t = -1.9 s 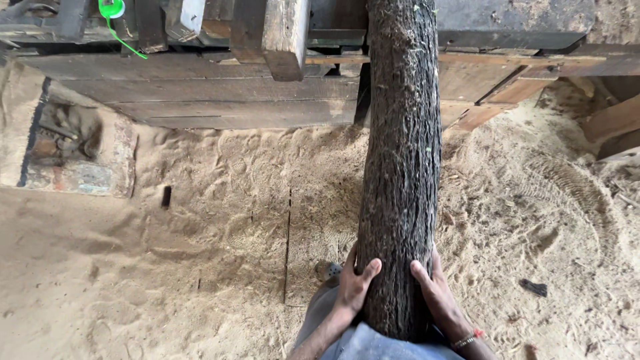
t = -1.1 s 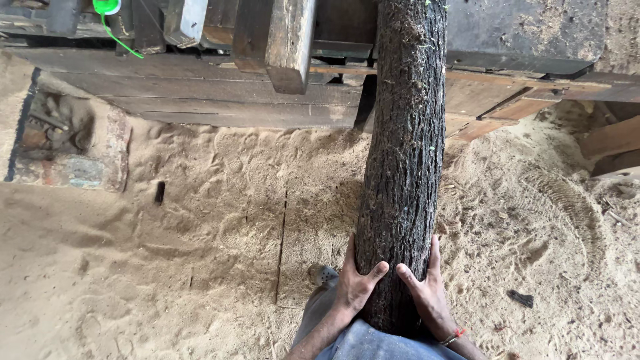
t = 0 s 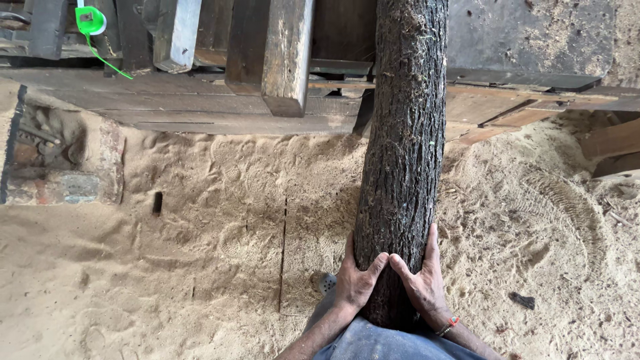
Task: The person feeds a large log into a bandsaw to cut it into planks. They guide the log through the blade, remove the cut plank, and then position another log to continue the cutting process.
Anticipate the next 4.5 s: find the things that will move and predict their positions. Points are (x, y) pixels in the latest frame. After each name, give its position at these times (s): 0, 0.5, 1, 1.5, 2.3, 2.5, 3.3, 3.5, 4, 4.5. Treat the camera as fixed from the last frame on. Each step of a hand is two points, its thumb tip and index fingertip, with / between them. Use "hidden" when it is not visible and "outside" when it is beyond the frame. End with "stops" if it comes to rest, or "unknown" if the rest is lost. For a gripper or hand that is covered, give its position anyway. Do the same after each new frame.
bark-covered log: (404, 160) (405, 146) (401, 127) (402, 112) (404, 92) (410, 79) (418, 43) (417, 37) (421, 31) (424, 22)
left hand: (386, 259)/(359, 228) (386, 237)/(359, 215) (383, 211)/(355, 192) (382, 196)/(355, 179) (392, 163)/(359, 153) (400, 153)/(367, 145) (411, 114)/(374, 114) (409, 100)/(375, 104) (413, 85)/(375, 91) (416, 68)/(377, 76)
right hand: (393, 258)/(437, 224) (395, 238)/(438, 205) (393, 213)/(435, 179) (391, 199)/(434, 166) (397, 165)/(439, 135) (405, 151)/(444, 122) (418, 94)/(455, 67) (417, 81)/(453, 54) (419, 78)/(458, 46) (422, 62)/(463, 36)

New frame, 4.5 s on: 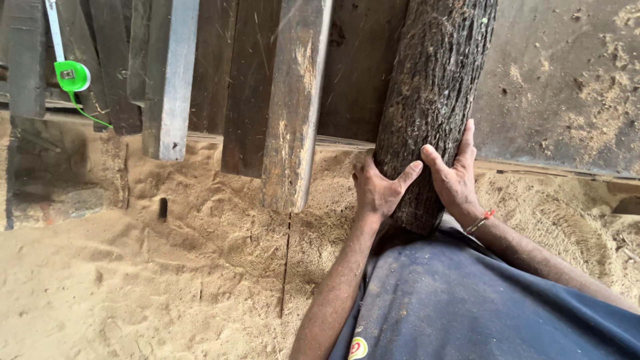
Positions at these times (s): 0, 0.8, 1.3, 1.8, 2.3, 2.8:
bark-covered log: (432, 105) (423, 59) (412, 24) (414, 1) outside outside
left hand: (418, 169)/(375, 150) (411, 105)/(364, 101) (406, 40)/(358, 49) outside/(363, 10) outside outside
right hand: (426, 152)/(476, 121) (423, 88)/(470, 60) (418, 20)/outside outside outside outside

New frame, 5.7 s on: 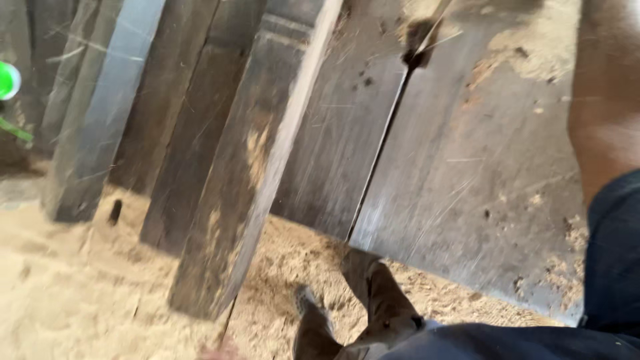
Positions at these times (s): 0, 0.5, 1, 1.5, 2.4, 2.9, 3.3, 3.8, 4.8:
bark-covered log: hidden (517, 155) (474, 266) (474, 266) (491, 246) outside outside outside (270, 357)
thick wooden beam: (258, 160) (242, 174) (252, 238) (244, 219) (262, 141) stops
left hand: (251, 290)/(249, 283) (210, 271)/(209, 236) outside/(220, 309) outside/(239, 354) (464, 343)/(438, 244) outside/(266, 356) outside outside outside/(251, 348)
right hand: (472, 20)/outside (471, 207)/(551, 184) (345, 305)/(383, 292) (269, 214)/(280, 200) (556, 126)/(592, 114) (404, 270)/(406, 238) (307, 344)/(334, 299) (290, 320)/(324, 276) (283, 283)/(358, 250)

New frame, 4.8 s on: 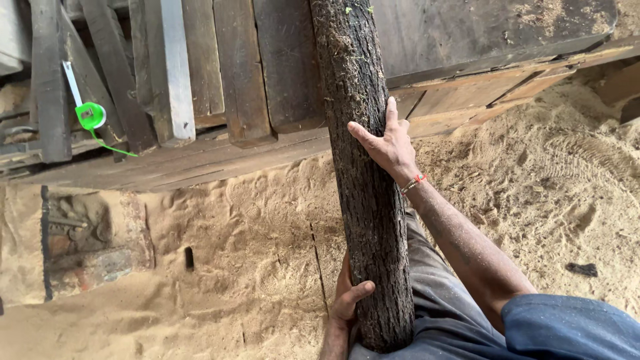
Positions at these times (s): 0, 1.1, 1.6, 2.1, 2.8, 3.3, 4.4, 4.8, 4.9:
bark-covered log: (365, 170) (383, 151) (390, 135) (377, 108) (367, 56) (372, 50) (366, 56) (354, 75) (353, 77)
left hand: (374, 286)/(356, 241) (389, 237)/(383, 201) (393, 218)/(388, 184) (383, 183)/(365, 159) (405, 134)/(342, 98) (405, 118)/(346, 80) (391, 130)/(333, 91) (373, 121)/(315, 104) (370, 119)/(312, 106)
right hand: (351, 130)/(397, 96) (402, 212)/(395, 214) (403, 196)/(397, 200) (396, 167)/(389, 178) (386, 102)/(379, 120) (386, 83)/(376, 102) (376, 90)/(367, 106) (376, 126)/(384, 116) (389, 118)/(387, 115)

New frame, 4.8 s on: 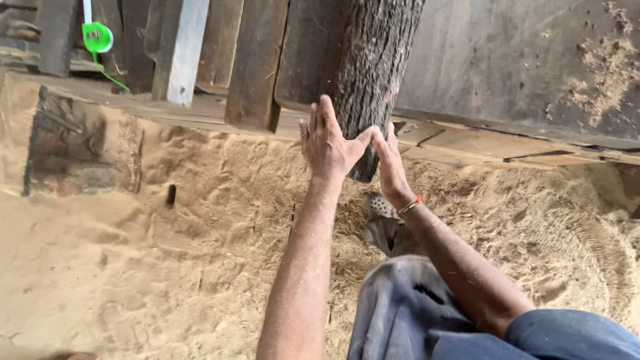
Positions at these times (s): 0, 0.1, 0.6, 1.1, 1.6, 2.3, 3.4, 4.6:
bark-covered log: (370, 80) (368, 82) (378, 75) (384, 61) (389, 44) (392, 8) outside hidden
left hand: (376, 132)/(321, 93) (373, 129)/(318, 95) (376, 127)/(326, 90) (382, 120)/(335, 81) (388, 96)/(341, 59) (393, 53)/(348, 15) outside (274, 52)/(273, 56)
right hand: (378, 137)/(392, 124) (394, 132)/(395, 123) (370, 147)/(399, 112) (386, 131)/(405, 110) (390, 107)/(407, 88) (395, 67)/(412, 49) outside (375, 80)/(379, 62)

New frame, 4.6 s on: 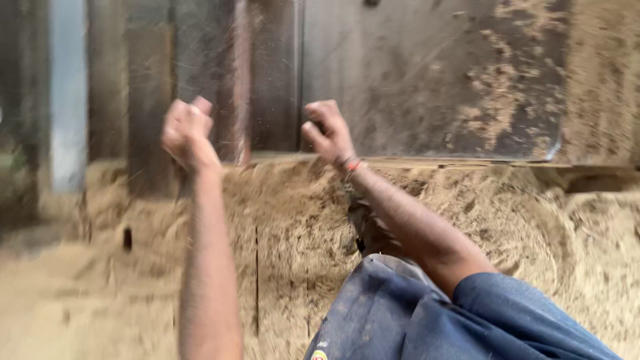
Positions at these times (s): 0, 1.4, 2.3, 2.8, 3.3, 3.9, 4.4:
bark-covered log: hidden hidden (539, 63) (539, 63) (539, 63) (459, 108) (346, 192)
thick wooden beam: (212, 75) (295, 10) (267, 67) (308, 83) (244, 56) stops
thin dark wooden strip: hidden (98, 81) (140, 128) (257, 122) (201, 71) stops
left hand: (195, 109)/(195, 114) (118, 120)/(59, 115) (172, 233)/(186, 202) (242, 245)/(257, 229) (278, 234)/(280, 228) (380, 176)/(385, 184) (287, 270)/(292, 260)
right hand: (307, 126)/(307, 108) (295, 126)/(310, 117) (260, 128)/(291, 104) (330, 145)/(342, 130) (446, 102)/(495, 77) (418, 182)/(496, 140) (315, 250)/(375, 204)

